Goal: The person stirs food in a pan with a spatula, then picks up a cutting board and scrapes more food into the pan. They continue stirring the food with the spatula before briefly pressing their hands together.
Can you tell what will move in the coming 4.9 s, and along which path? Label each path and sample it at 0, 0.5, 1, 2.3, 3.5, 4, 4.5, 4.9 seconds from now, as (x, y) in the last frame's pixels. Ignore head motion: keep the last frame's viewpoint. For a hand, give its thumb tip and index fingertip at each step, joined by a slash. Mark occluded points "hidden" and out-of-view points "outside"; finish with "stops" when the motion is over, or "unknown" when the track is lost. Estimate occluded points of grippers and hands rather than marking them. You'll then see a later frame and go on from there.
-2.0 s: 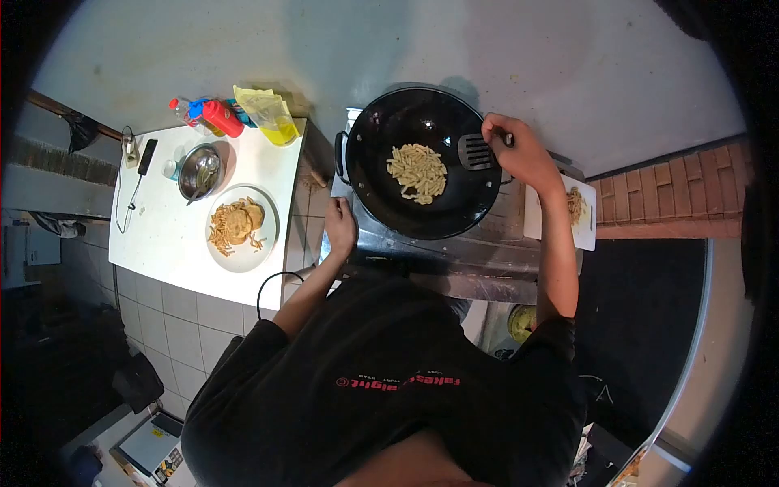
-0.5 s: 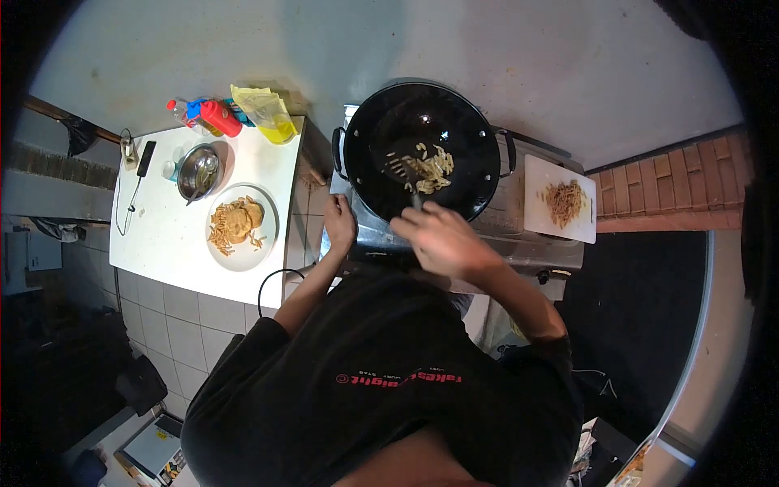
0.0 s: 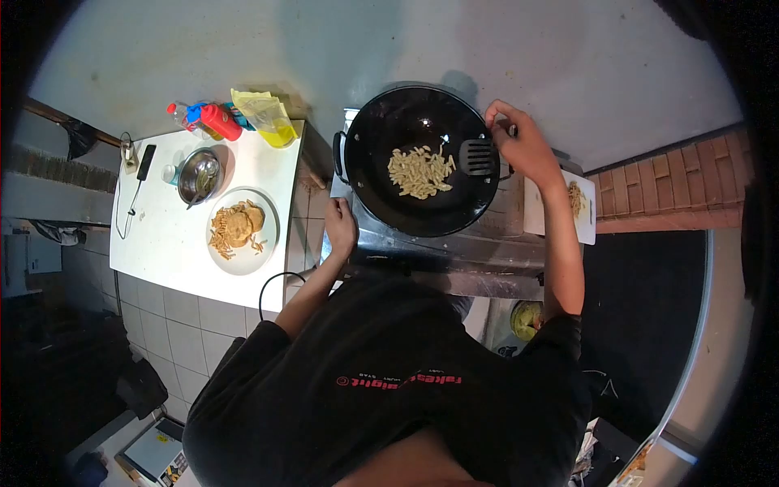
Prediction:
slotted metal spatula: (487, 152) (444, 155) (412, 187) (466, 164) (443, 182) (447, 186) (437, 177) (437, 177)
left hand: (342, 199)/(343, 203) (342, 200)/(343, 204) (342, 199)/(343, 203) (341, 200)/(342, 203) (341, 199)/(342, 203) (318, 202)/(322, 203) (398, 245)/(402, 239) (515, 363)/(518, 341)
right hand: (498, 124)/(493, 122) (461, 147)/(461, 145) (418, 250)/(400, 237) (483, 172)/(482, 168) (459, 202)/(465, 202) (490, 217)/(496, 215) (516, 282)/(509, 286) (514, 378)/(531, 346)

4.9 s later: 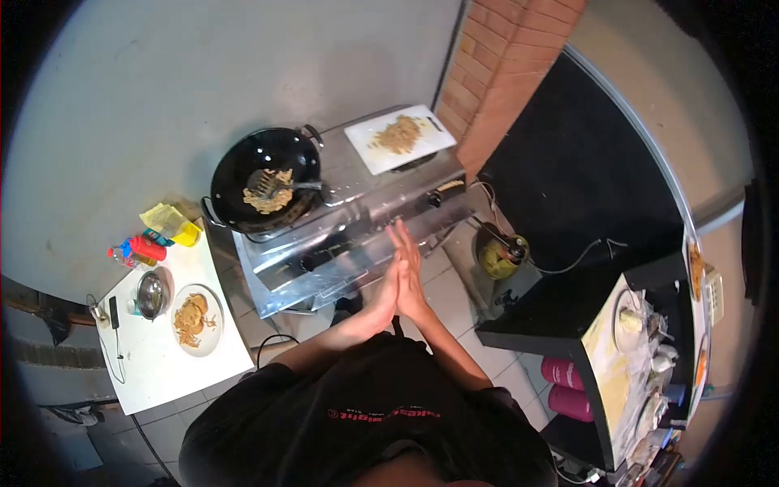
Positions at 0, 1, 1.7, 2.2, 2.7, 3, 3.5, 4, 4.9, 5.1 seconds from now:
slotted metal spatula: (286, 186) (286, 186) (286, 186) (284, 186) (258, 175) (264, 175) (266, 174) (269, 169) (283, 174) (287, 175)
left hand: (392, 252)/(400, 242) (294, 319)/(314, 305) (186, 292)/(196, 295) (187, 289)/(195, 291) (190, 283)/(198, 283) (189, 277)/(197, 278) (192, 271)/(199, 271) (208, 261)/(222, 267) (247, 246)/(256, 267) (246, 245)/(256, 268)
right hand: (396, 261)/(395, 229) (380, 275)/(382, 257) (317, 202)/(327, 191) (307, 180)/(315, 177) (259, 161)/(264, 161) (253, 166)/(257, 172) (252, 157)/(260, 165) (255, 146)/(265, 154) (250, 147)/(268, 147) (251, 149)/(268, 149)

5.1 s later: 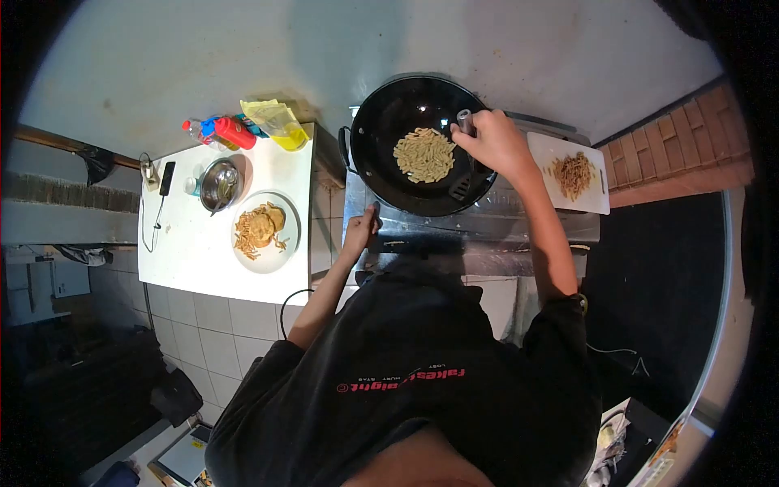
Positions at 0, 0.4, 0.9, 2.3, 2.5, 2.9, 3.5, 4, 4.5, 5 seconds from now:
slotted metal spatula: (466, 167) (448, 158) (471, 148) (431, 104) (422, 114) (442, 110) (445, 132) (442, 185) (449, 209) (434, 168)
right hand: (456, 129)/(474, 140) (454, 135)/(470, 143) (468, 128)/(480, 131) (446, 119)/(441, 114) (436, 129)/(431, 123) (455, 107)/(456, 102) (459, 117)/(457, 126) (460, 230)/(453, 213) (472, 266)/(452, 240) (446, 215)/(437, 198)

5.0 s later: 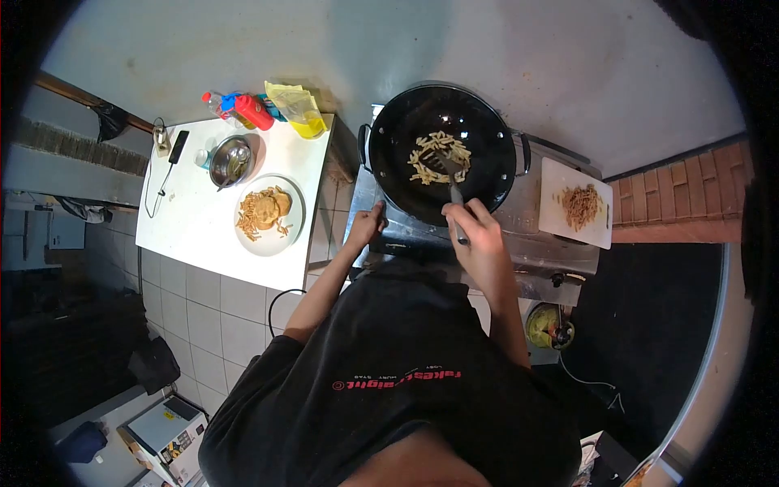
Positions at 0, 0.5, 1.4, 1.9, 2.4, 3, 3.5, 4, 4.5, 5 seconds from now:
slotted metal spatula: (452, 180) (449, 170) (465, 157) (494, 138) (452, 170) (484, 126) (445, 141) (497, 134) (465, 152) (465, 202)
right hand: (455, 227)/(449, 210) (454, 199)/(452, 189) (485, 155)/(489, 154) (503, 119)/(505, 121) (466, 198)/(459, 188) (500, 134)/(497, 129) (471, 132)/(465, 136) (506, 114)/(508, 115) (484, 135)/(477, 143) (479, 243)/(472, 228)

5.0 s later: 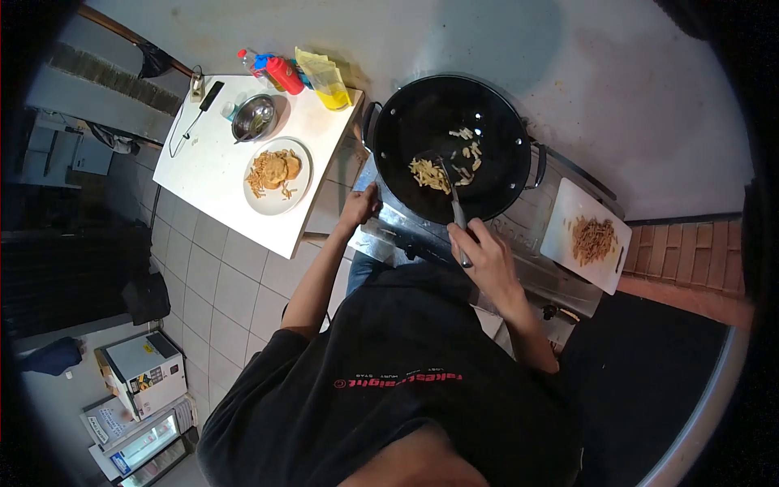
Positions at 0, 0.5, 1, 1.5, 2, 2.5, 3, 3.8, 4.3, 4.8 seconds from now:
slotted metal spatula: (454, 198) (460, 185) (462, 183) (510, 152) (511, 126) (519, 156) (509, 162) (497, 148) (465, 162) (508, 154)
left hand: (373, 181)/(371, 208) (372, 181)/(370, 208) (373, 180)/(371, 209) (371, 181)/(370, 208) (371, 182)/(370, 209) (372, 183)/(372, 209) (371, 196)/(377, 225) stops
right hand: (460, 246)/(453, 228) (467, 231)/(467, 222) (465, 222)/(464, 211) (525, 171)/(527, 165) (542, 150)/(533, 153) (553, 184)/(538, 199) (551, 188)/(539, 202) (509, 166)/(500, 179) (468, 198)/(469, 206) (504, 184)/(499, 195)

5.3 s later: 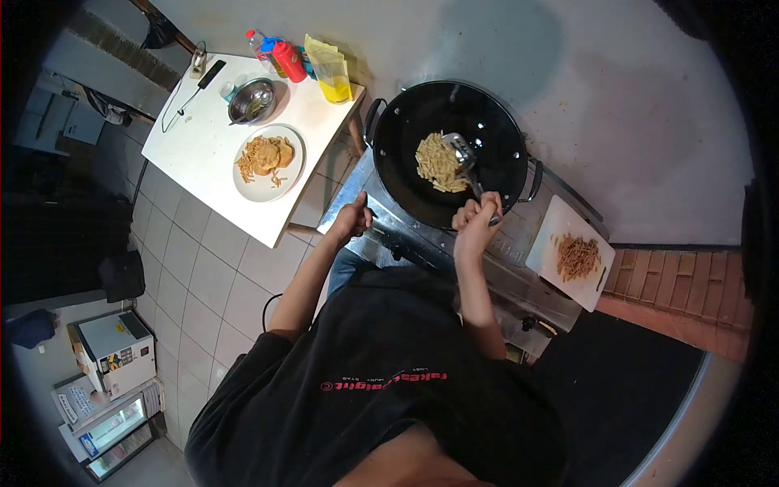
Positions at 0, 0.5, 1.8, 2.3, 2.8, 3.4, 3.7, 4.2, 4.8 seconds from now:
slotted metal spatula: (470, 172) (451, 181) (462, 184) (469, 179) (467, 181) (470, 176) (484, 167) (510, 141) (486, 121)
right hand: (489, 192)/(481, 205) (454, 221)/(449, 236) (456, 231)/(458, 236) (486, 205)/(475, 216) (471, 202)/(478, 203) (477, 194)/(480, 190) (494, 195)/(494, 189) (528, 146)/(526, 138) (508, 115)/(504, 113)

